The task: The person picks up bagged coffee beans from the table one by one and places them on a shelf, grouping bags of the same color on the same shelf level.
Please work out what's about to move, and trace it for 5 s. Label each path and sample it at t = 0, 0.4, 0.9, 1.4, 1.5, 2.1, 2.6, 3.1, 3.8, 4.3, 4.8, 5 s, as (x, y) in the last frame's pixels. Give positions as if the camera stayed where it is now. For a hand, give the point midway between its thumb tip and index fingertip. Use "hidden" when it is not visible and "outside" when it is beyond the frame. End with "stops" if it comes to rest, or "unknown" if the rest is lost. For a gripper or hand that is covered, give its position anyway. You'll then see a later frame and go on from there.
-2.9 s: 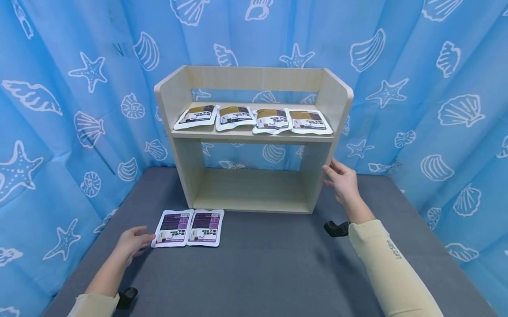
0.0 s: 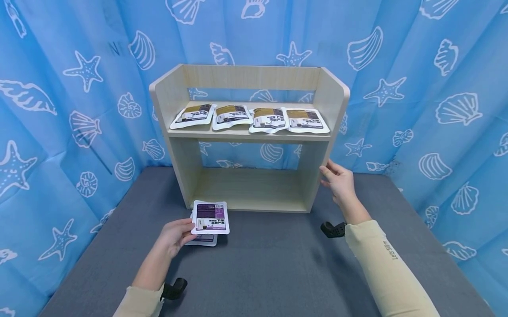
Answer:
purple and white coffee bag: (210, 217) (220, 216) (232, 215) (244, 213) (246, 213) (258, 209) (265, 206) (266, 200) stops
left hand: (198, 223) (209, 222) (221, 220) (232, 216) (234, 216) (246, 212) (255, 209) (257, 204) (257, 200) (254, 202) stops

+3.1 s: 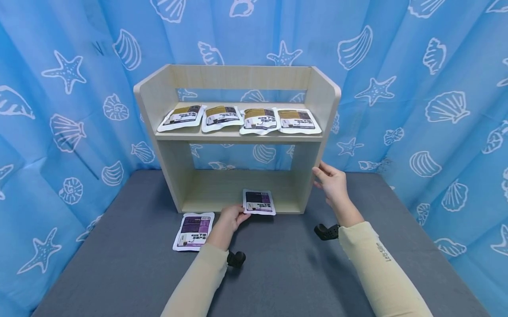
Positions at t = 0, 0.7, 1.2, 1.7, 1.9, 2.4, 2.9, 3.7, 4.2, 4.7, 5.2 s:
left hand: (250, 206) (250, 202) (247, 203) (247, 202) (245, 204) (234, 206) (215, 213) (191, 219) (180, 228) (179, 235) (183, 234)

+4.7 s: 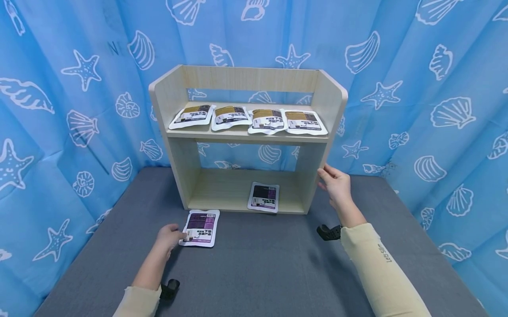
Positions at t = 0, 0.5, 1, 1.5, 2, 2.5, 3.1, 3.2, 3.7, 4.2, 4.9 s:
purple and white coffee bag: (200, 228) (204, 228) (207, 226) (208, 226) (208, 224) (210, 218) (214, 211) (215, 210) (218, 207) (219, 201) (222, 193)
left hand: (185, 231) (189, 230) (196, 230) (196, 229) (197, 227) (199, 221) (204, 213) (205, 213) (207, 211) (209, 204) (212, 195)

